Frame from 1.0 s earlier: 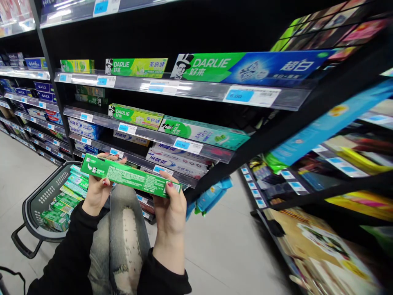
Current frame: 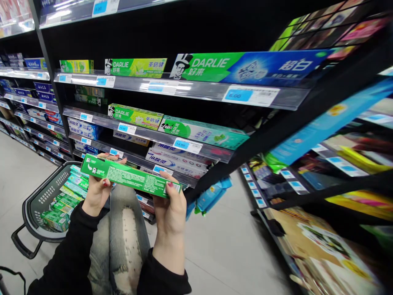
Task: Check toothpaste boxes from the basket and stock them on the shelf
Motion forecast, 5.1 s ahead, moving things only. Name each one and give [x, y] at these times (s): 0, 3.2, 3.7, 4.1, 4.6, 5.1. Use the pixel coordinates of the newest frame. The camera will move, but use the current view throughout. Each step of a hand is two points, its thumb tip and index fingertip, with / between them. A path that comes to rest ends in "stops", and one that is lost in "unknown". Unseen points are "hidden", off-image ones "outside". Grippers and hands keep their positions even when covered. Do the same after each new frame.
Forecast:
green and teal Darlie toothpaste box: hidden hidden hidden hidden [76, 114] [123, 179]
left hand: [110, 178]/[106, 150] [86, 120]/[87, 117] unknown
right hand: [166, 179]/[162, 172] [112, 181]/[108, 185] [112, 181]/[109, 185] [109, 182]/[108, 185] [105, 181]/[105, 184] [127, 178]/[122, 174]

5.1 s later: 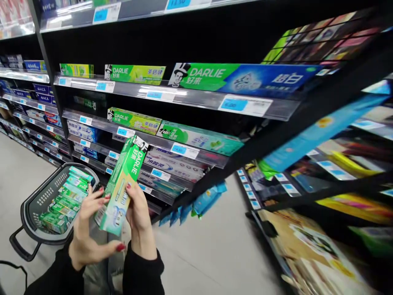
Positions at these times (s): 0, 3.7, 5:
green and teal Darlie toothpaste box: [122, 185] [116, 186] [114, 192]
left hand: [113, 225]/[99, 196] [138, 196]/[110, 167] [98, 165]/[113, 159]
right hand: [125, 184]/[120, 179] [147, 180]/[135, 178] [106, 211]/[133, 196]

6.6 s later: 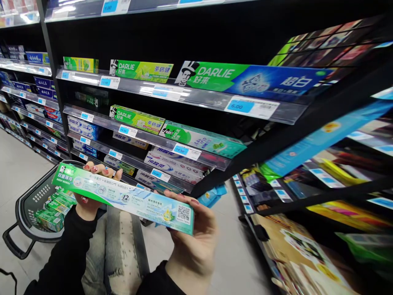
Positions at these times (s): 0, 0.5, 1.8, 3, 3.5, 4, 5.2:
green and teal Darlie toothpaste box: [123, 197] [130, 184] [133, 179] [132, 177] [132, 181] [131, 179] [134, 174]
left hand: [84, 168]/[87, 171] [100, 175]/[97, 152] [104, 160]/[107, 157] [86, 159]/[100, 152] [93, 163]/[98, 152] [93, 160]/[94, 150] [90, 159]/[92, 151]
right hand: [171, 221]/[192, 206] [172, 208]/[186, 187] [176, 185]/[167, 188] [160, 203]/[170, 181] [174, 193]/[168, 189] [168, 202]/[169, 181] [169, 199]/[173, 184]

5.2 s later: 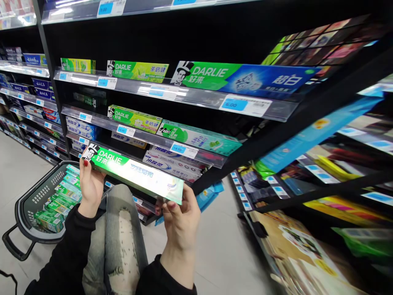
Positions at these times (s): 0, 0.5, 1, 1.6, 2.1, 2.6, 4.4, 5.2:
green and teal Darlie toothpaste box: [131, 173] [128, 178] [123, 179] [71, 191] [67, 193] [64, 195] hidden hidden
green and teal Darlie toothpaste box: [85, 99] [85, 99] [85, 99] [85, 99] [85, 99] [85, 99] [96, 156] [134, 179]
left hand: [88, 158]/[90, 151] [100, 159]/[99, 158] [97, 163]/[96, 165] [63, 184]/[63, 184] unknown
right hand: [166, 197]/[171, 182] [164, 181]/[156, 191] [150, 180]/[150, 183] unknown

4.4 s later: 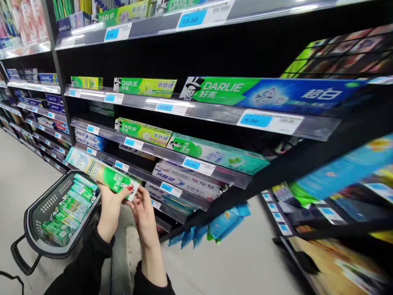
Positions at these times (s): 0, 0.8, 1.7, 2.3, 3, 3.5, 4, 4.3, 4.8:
green and teal Darlie toothpaste box: [102, 173] [141, 202] [142, 202] [162, 216] [155, 217] [121, 184] [136, 194] [137, 195] [140, 198]
left hand: [133, 185]/[122, 176] [93, 196]/[93, 171] [102, 187]/[99, 175] [82, 189]/[119, 177] [168, 246]/[165, 214] [115, 182]/[114, 182] [106, 183]/[100, 170] [105, 185]/[98, 168] [105, 189]/[100, 176]
right hand: [135, 196]/[133, 183] [196, 241]/[195, 210] [204, 230]/[192, 214] [244, 242]/[218, 210] [172, 207]/[160, 201] [144, 211]/[138, 199] [187, 211]/[179, 200] [185, 226]/[184, 201] [189, 217]/[184, 208]

